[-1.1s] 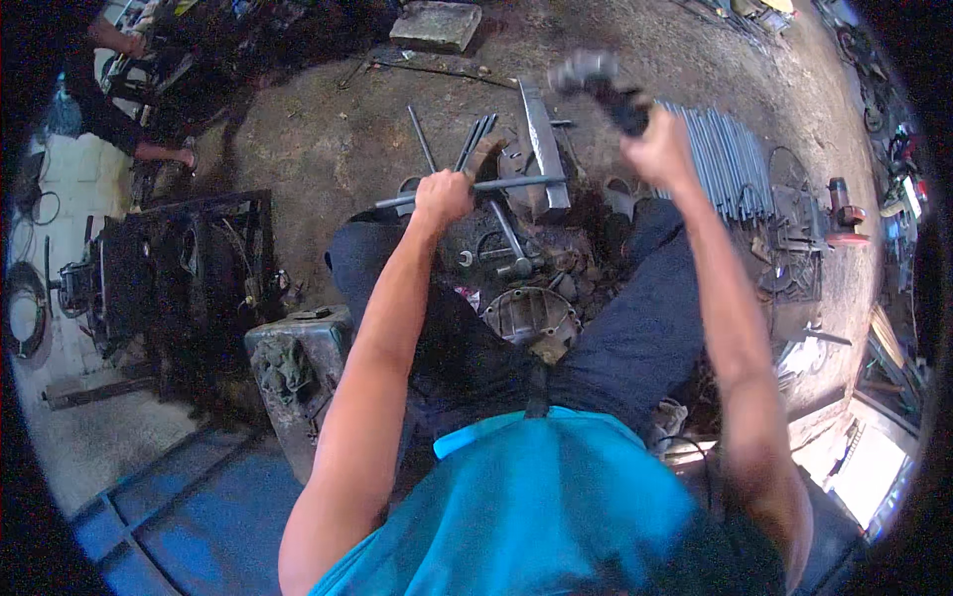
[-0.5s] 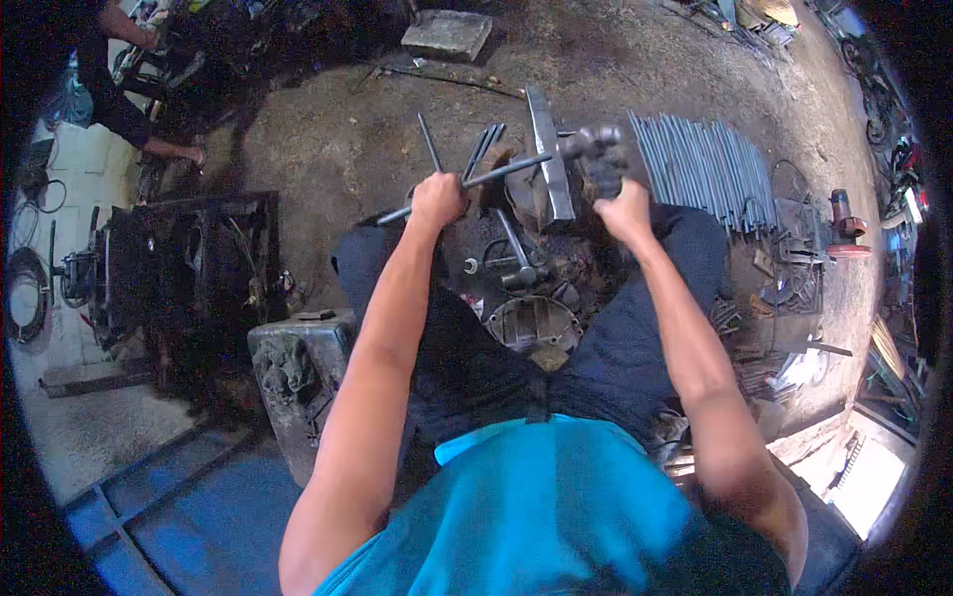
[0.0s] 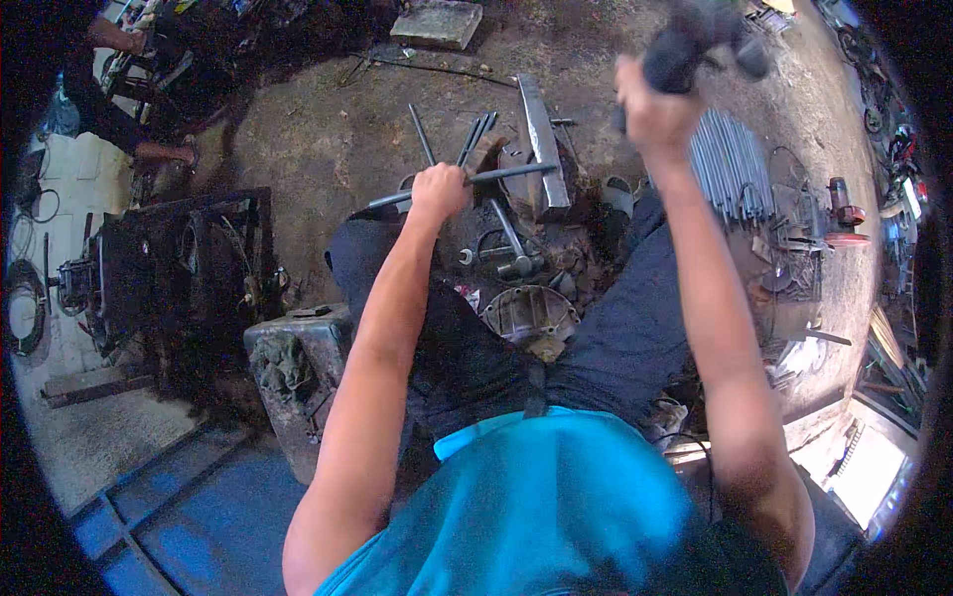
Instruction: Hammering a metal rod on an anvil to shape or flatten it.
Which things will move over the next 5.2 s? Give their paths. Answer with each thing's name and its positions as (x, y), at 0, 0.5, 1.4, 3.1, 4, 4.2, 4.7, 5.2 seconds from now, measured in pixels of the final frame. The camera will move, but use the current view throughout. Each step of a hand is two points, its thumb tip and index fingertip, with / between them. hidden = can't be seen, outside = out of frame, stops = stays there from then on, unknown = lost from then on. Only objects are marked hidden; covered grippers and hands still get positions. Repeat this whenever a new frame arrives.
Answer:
ball-peen hammer with black grip: (685, 54) (719, 25) (647, 102) (714, 26) (732, 36) (615, 128) (744, 48) (654, 59)
grey metal rod: (462, 180) (459, 182) (470, 179) (452, 173) (468, 166) (472, 164) (464, 173) (463, 170)
left hand: (464, 187)/(454, 187) (466, 189)/(452, 186) (473, 186)/(460, 183) (467, 179)/(449, 177) (482, 170)/(469, 168) (485, 173)/(474, 167) (475, 178)/(464, 173) (478, 175)/(464, 172)
right hand: (614, 84)/(622, 82) (675, 1)/(686, 14) (609, 129)/(618, 131) (663, 21)/(673, 32) (673, 19)/(681, 38) (611, 146)/(620, 143) (681, 33)/(689, 49) (631, 83)/(647, 88)

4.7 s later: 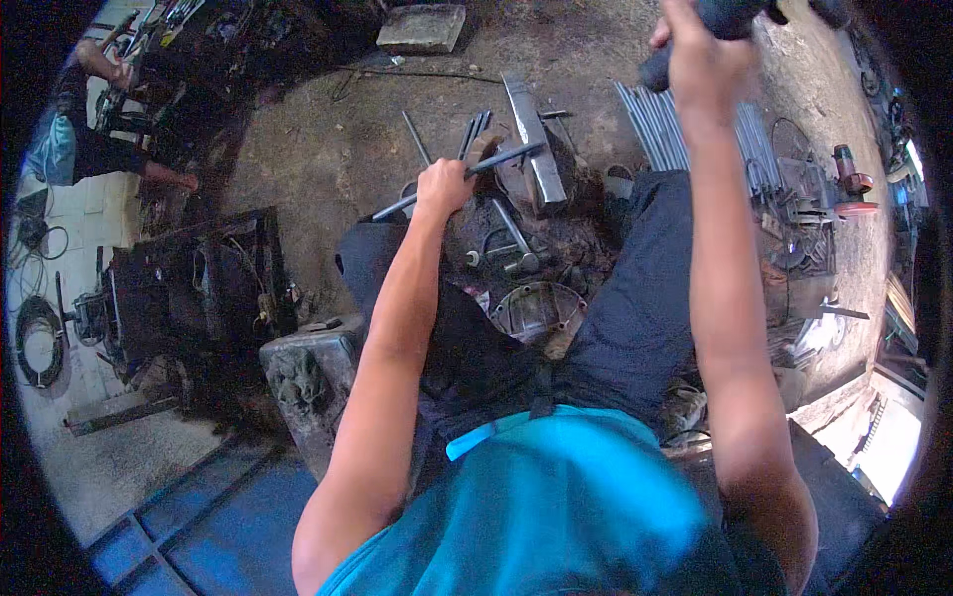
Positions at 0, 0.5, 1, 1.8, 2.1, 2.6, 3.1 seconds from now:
ball-peen hammer with black grip: (722, 18) (632, 40) (588, 140) (612, 59) outside outside (584, 141)
left hand: (470, 180)/(459, 176) (472, 176)/(459, 174) (474, 178)/(464, 176) (491, 181)/(474, 176) (474, 183)/(462, 177) stops
right hand: (654, 10)/(665, 25) (611, 69)/(629, 71) (604, 169)/(612, 156) (616, 108)/(627, 104) outside/(645, 1) (634, 11)/(657, 20) (598, 177)/(607, 160)

